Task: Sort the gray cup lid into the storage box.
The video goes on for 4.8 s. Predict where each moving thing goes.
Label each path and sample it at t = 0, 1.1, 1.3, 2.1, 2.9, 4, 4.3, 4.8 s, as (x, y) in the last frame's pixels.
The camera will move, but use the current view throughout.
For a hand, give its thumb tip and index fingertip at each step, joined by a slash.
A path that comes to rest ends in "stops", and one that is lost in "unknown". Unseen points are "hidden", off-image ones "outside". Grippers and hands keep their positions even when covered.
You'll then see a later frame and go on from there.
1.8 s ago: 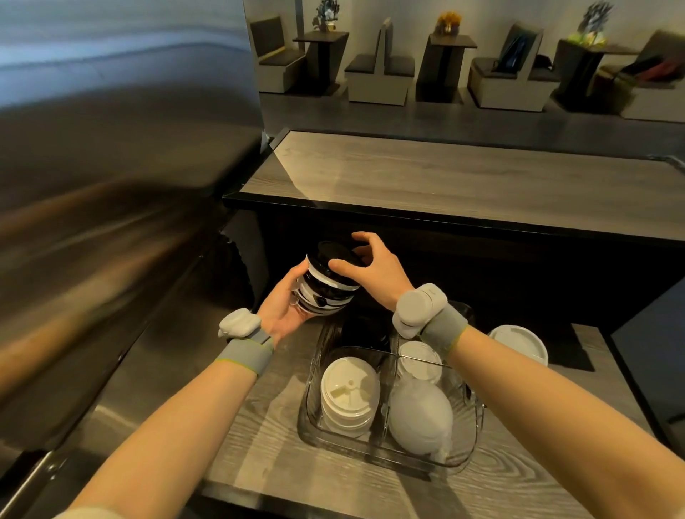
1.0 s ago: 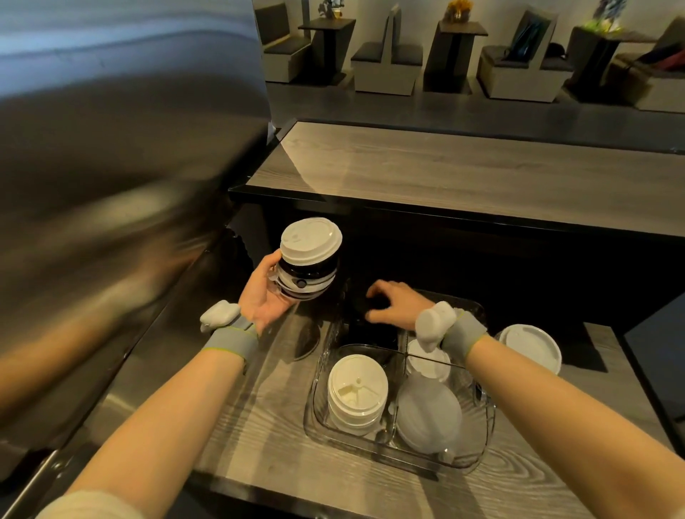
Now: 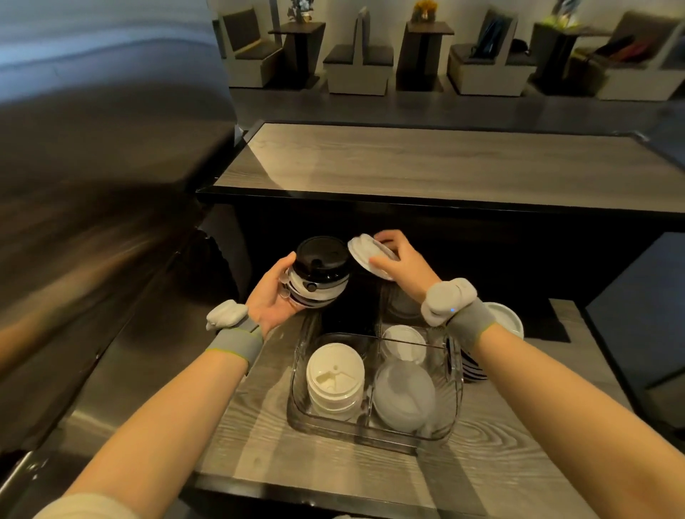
stack of mixed cup lids: (319, 276) (325, 280) (320, 279) (297, 271) (338, 288) (345, 292) (346, 299) (336, 291)
white cup lid: (371, 257) (403, 346) stops
black cup lid: (322, 257) (332, 253) (337, 237) (347, 319) stops
translucent gray cup lid: hidden hidden (324, 269) (301, 261) (347, 273) (404, 394) stops
white cup lid: hidden hidden hidden hidden hidden (351, 285) (352, 291) (389, 272)
left hand: (294, 256)/(319, 261) (304, 249)/(328, 255) (297, 258)/(319, 260) (276, 253)/(293, 254) (322, 269)/(334, 271) (324, 277)/(346, 279) (326, 281)/(348, 283) (317, 274)/(332, 271)
right hand: (365, 257)/(371, 239) (327, 267)/(342, 235) (334, 245)/(347, 227) (342, 283)/(358, 277) (338, 284)/(356, 245) (403, 412)/(388, 363) (364, 320)/(373, 277) (382, 284)/(389, 259)

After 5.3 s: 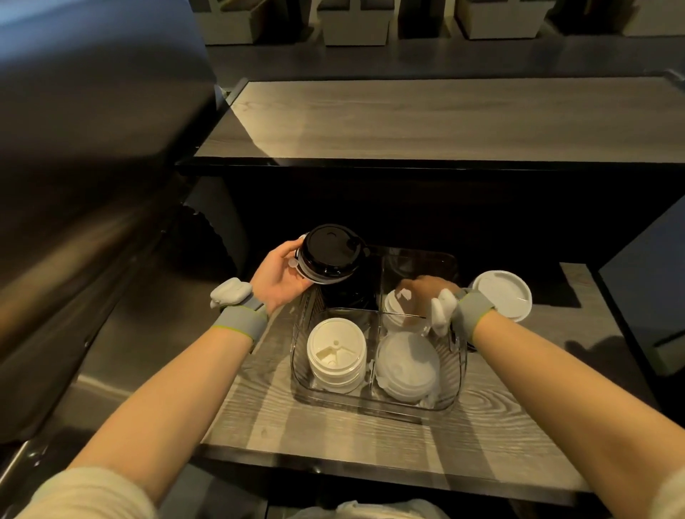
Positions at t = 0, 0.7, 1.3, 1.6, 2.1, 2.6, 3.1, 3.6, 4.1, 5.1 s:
stack of mixed cup lids: (327, 258) (323, 266) (285, 247) (291, 249) (326, 249) hidden hidden hidden hidden hidden
black cup lid: (332, 249) (337, 247) (341, 281) (347, 287) hidden hidden hidden hidden hidden hidden
translucent gray cup lid: hidden hidden (290, 246) (296, 249) (344, 255) (404, 306) (412, 369) stops
black cup lid: hidden hidden hidden hidden (355, 290) (355, 290) (355, 290) (348, 280) (341, 266) (344, 284)
white cup lid: hidden hidden (260, 236) (266, 236) (312, 236) (344, 256) (337, 262) (315, 245) (302, 234) (301, 238)
left hand: (305, 241)/(318, 237) (308, 243)/(318, 240) (264, 238)/(275, 237) (271, 240)/(281, 240) (313, 248)/(320, 244) (336, 262)/(344, 253) (334, 269)/(337, 262) (310, 250)/(319, 244) (295, 239)/(303, 234) (292, 242)/(298, 236)
right hand: (407, 308)/(402, 294) (331, 260)/(339, 218) (339, 301)/(335, 265) (338, 278)/(342, 260) (337, 278)/(346, 226) (403, 334)/(399, 280) (401, 304)/(410, 287) (376, 265)/(373, 258) (363, 257)/(369, 257) (363, 272)/(344, 257)

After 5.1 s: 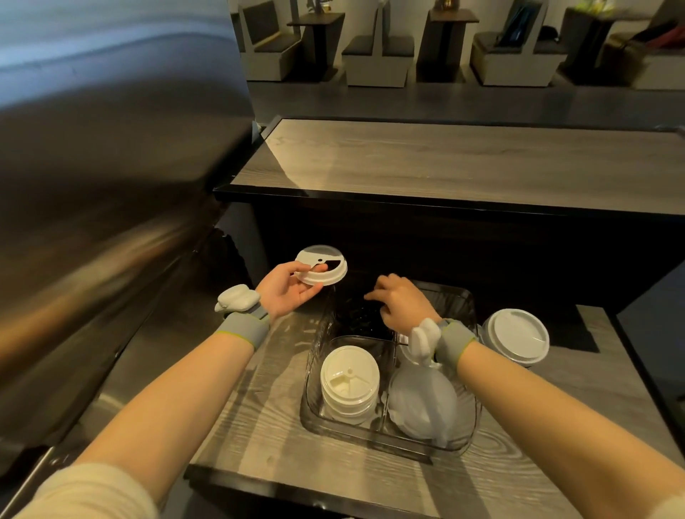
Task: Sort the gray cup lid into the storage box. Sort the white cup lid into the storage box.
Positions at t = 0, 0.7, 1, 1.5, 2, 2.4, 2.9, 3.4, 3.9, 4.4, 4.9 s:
stack of mixed cup lids: (515, 338) (515, 338) (515, 338) (515, 338) (515, 338) (513, 344) (516, 331) (531, 303) (413, 280) (347, 284) (317, 265)
white cup lid: (321, 264) (419, 308) (368, 352) (351, 372) (351, 372) (351, 372) (351, 372) (351, 372) (351, 372) (351, 372) hidden
white cup lid: hidden hidden hidden hidden (526, 337) (516, 333) (518, 320) (538, 289) (417, 265) (371, 262) (348, 371)
translucent gray cup lid: hidden hidden hidden hidden hidden hidden hidden hidden hidden (343, 274) (320, 254)
left hand: (312, 268)/(318, 263) (366, 279)/(369, 277) (352, 281)/(357, 281) (353, 281)/(360, 283) (525, 322)/(511, 356) (528, 321)/(477, 346) (524, 312)/(490, 340) (520, 275)/(516, 298) (382, 262)/(401, 273) (328, 267)/(343, 277) (295, 252)/(312, 262)
right hand: (378, 301)/(360, 285) (416, 325)/(430, 287) (374, 381)/(369, 319) (384, 350)/(381, 313) (528, 309)/(538, 307) (523, 321)/(518, 328) (524, 311)/(519, 319) (538, 278)/(516, 284) (419, 266)/(431, 227) (362, 290)/(378, 245) (359, 398)/(346, 331)

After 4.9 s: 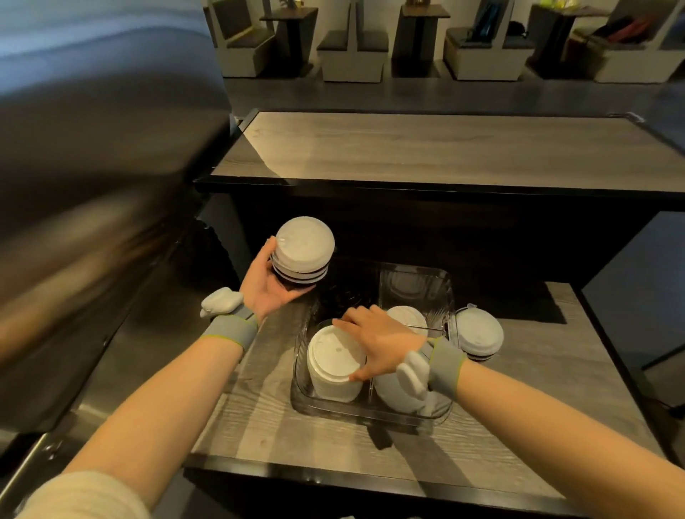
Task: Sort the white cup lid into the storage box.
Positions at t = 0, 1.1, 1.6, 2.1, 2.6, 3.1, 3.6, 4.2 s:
stack of mixed cup lids: (302, 253) (337, 259) (348, 255) (354, 270) (339, 261) (333, 253) (323, 258) (305, 260)
translucent gray cup lid: (304, 242) (368, 256) (407, 373) stops
white cup lid: hidden (335, 247) (352, 244) (360, 260) (398, 256) (399, 315) (400, 326) (400, 326)
black cup lid: hidden hidden hidden hidden (342, 250) (336, 243) (328, 247) (345, 234)
left hand: (280, 241)/(296, 250) (321, 250)/(337, 256) (329, 244)/(341, 251) (333, 259)/(350, 265) (320, 248)/(339, 253) (313, 241)/(331, 244) (307, 244)/(326, 250) (294, 254)/(306, 254)
right hand: (347, 376)/(332, 315) (365, 271)/(373, 231) (424, 394)/(406, 348) (356, 290)/(370, 232) (392, 267)/(405, 232) (410, 315)/(404, 290) (321, 268)/(333, 225) (333, 246)/(346, 221)

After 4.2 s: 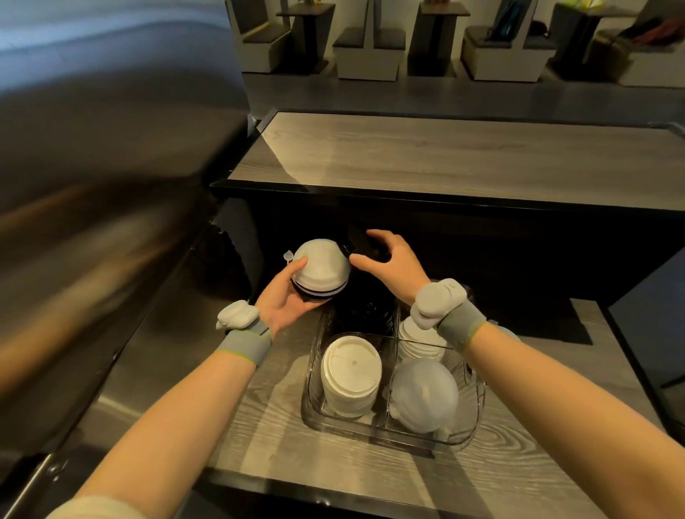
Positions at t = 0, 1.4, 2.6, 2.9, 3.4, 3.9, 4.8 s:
stack of mixed cup lids: (320, 270) (341, 282) (352, 300) (333, 306) (337, 294) (342, 293) (308, 275)
black cup lid: (364, 245) (375, 317) (375, 317) (375, 317) (375, 317) (375, 317) hidden
translucent gray cup lid: (320, 263) (346, 271) (424, 394) stops
white cup lid: hidden hidden (360, 292) (358, 296) (427, 320) (423, 336) (423, 336)
black cup lid: hidden hidden hidden (332, 306) (341, 290) (347, 287) (359, 299)
left hand: (309, 263)/(321, 263) (315, 257)/(343, 269) (336, 282)/(355, 288) (324, 284)/(342, 288) (327, 283)/(339, 284) (325, 278)/(341, 278) (296, 266)/(307, 263)
right hand: (351, 257)/(365, 230) (346, 286)/(360, 246) (353, 315)/(362, 259) (352, 307)/(364, 260) (418, 327)/(436, 297) (376, 278)/(380, 260) (355, 319)/(351, 287)

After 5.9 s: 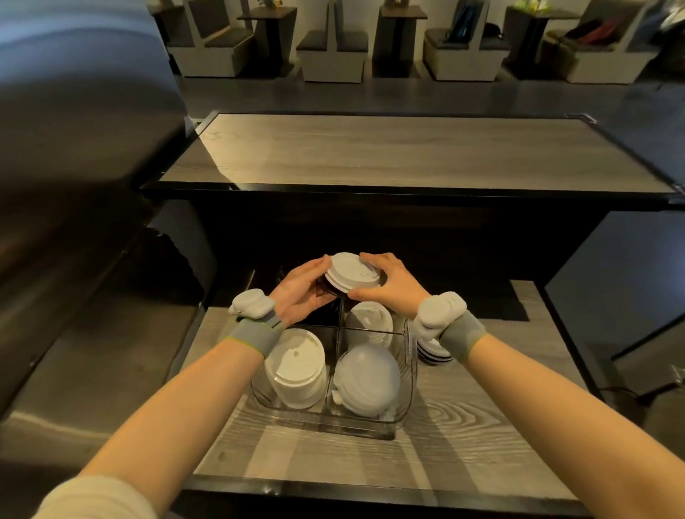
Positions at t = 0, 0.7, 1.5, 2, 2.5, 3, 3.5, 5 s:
stack of mixed cup lids: (435, 347) (435, 347) (435, 347) (435, 347) (435, 347) (450, 336) (463, 282) (300, 269)
white cup lid: (353, 272) (367, 303) (370, 317) (370, 317) (370, 317) (370, 317) (370, 317) hidden
black cup lid: (335, 287) (302, 272) (312, 292) stops
translucent gray cup lid: hidden hidden hidden (441, 330) (441, 330) (437, 330) (446, 274) (354, 325)
left hand: (330, 260)/(342, 259) (282, 265)/(283, 255) (287, 281)/(288, 265) (355, 257)/(358, 248) (473, 320)/(425, 322) (452, 325)/(435, 341) (455, 269)/(437, 284) (286, 253)/(302, 258)
right hand: (349, 291)/(358, 252) (365, 314)/(378, 291) (376, 289)/(374, 284) (446, 289)/(451, 286) (459, 308)/(461, 307) (435, 325)/(437, 329) (452, 268)/(441, 275) (352, 346)/(350, 299)

